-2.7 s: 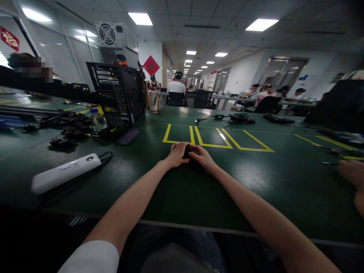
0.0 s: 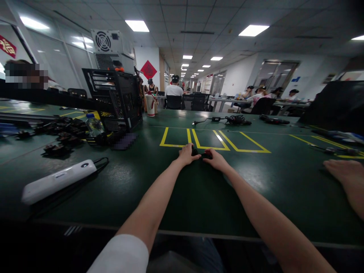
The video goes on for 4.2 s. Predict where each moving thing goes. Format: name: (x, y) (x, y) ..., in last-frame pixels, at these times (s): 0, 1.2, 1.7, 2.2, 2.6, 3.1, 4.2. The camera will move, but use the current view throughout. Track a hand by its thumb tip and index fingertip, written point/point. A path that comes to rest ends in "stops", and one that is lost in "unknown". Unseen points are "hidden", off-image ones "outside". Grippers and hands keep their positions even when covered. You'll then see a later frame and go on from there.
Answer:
black wireless mouse: (193, 150) (60, 204) (56, 203) (105, 178) (181, 153) (187, 156) (186, 156)
left hand: (200, 156)/(194, 146) (72, 202)/(79, 190) (66, 204)/(72, 187) (112, 181)/(112, 172) (183, 160)/(185, 150) (191, 165)/(193, 149) (190, 165)/(191, 149)
right hand: (203, 160)/(203, 151) (257, 205)/(261, 191) unknown

